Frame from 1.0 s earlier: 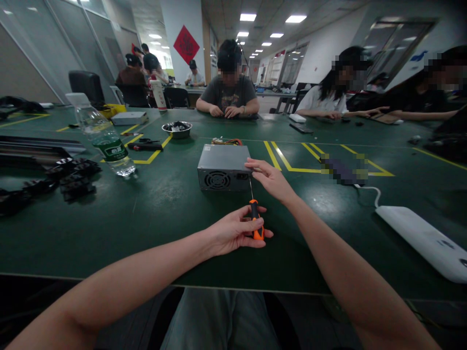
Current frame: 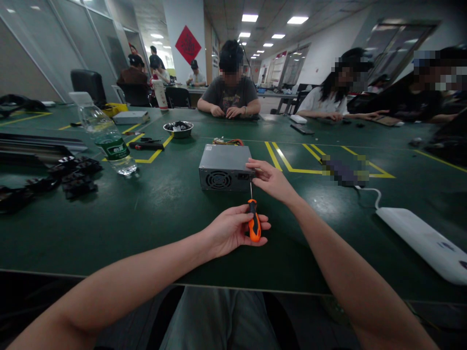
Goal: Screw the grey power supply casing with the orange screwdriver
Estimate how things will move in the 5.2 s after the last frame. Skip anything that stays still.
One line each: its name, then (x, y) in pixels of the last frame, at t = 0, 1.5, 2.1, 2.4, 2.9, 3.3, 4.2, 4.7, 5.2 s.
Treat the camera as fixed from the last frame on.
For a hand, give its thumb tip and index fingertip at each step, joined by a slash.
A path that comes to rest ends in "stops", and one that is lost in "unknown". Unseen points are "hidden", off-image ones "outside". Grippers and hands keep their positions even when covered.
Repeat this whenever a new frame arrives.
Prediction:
orange and black screwdriver: (254, 215) (249, 214) (246, 216) (250, 214) (252, 216) (253, 214) (249, 215) (244, 221) (228, 212)
left hand: (254, 214)/(260, 207) (248, 206)/(256, 205) (251, 211)/(255, 204) (249, 208)/(255, 201) (248, 208)/(261, 209) (256, 215)/(262, 211) (249, 213)/(258, 210) (244, 217)/(253, 218) (230, 204)/(238, 212)

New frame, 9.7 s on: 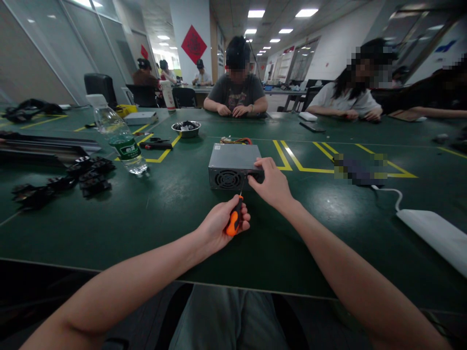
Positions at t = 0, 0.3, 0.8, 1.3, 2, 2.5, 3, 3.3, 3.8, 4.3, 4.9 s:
orange and black screwdriver: (236, 211) (235, 210) (236, 212) (236, 211) (236, 210) (235, 213) (234, 212) (234, 211) (241, 215) (252, 216) (244, 215)
left hand: (238, 197)/(244, 205) (239, 197)/(242, 204) (237, 197)/(247, 205) (238, 197)/(242, 204) (238, 195)/(244, 205) (235, 199)/(244, 208) (234, 198)/(242, 206) (235, 199)/(242, 207) (242, 201)/(251, 213) (255, 205)/(265, 212) (246, 202)/(256, 209)
right hand: (251, 176)/(254, 168) (252, 177)/(254, 167) (251, 177)/(254, 168) (251, 176)/(254, 168) (250, 176)/(254, 168) (251, 176)/(254, 168) (251, 176)/(254, 168) (251, 176)/(254, 168) (263, 175)/(255, 166) (267, 171)/(255, 165) (266, 172)/(255, 165)

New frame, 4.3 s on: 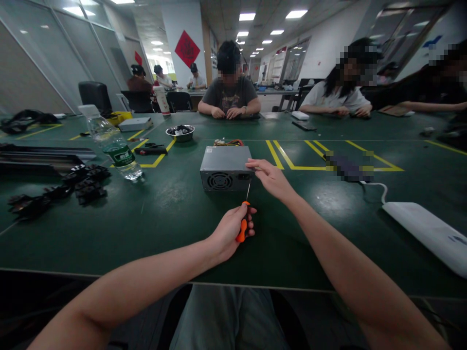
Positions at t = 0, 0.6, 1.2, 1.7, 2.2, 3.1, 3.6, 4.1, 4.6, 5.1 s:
orange and black screwdriver: (244, 216) (236, 215) (245, 214) (246, 214) (249, 214) (256, 214) (250, 212) (253, 212) (258, 212) (252, 213)
left hand: (246, 205)/(255, 211) (238, 202)/(247, 209) (246, 203)/(255, 210) (246, 202)/(254, 208) (249, 199)/(255, 207) (253, 202)/(259, 208) (253, 200)/(253, 208) (256, 202)/(256, 211) stops

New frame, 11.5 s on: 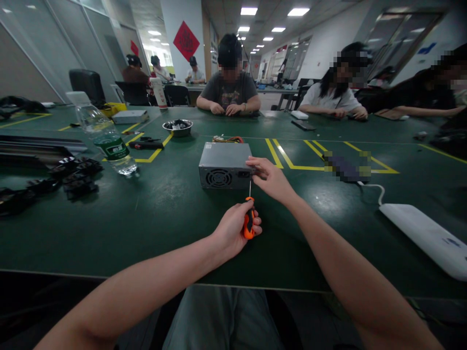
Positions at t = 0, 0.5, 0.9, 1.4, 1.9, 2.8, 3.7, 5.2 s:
orange and black screwdriver: (250, 212) (248, 211) (248, 211) (249, 210) (245, 211) (229, 213) (232, 211) (235, 213)
left hand: (251, 201)/(253, 206) (247, 202)/(256, 206) (246, 200)/(256, 205) (245, 199)/(255, 202) (244, 201)/(251, 203) (232, 200)/(239, 204) (233, 198)/(236, 204) (238, 200)/(240, 209)

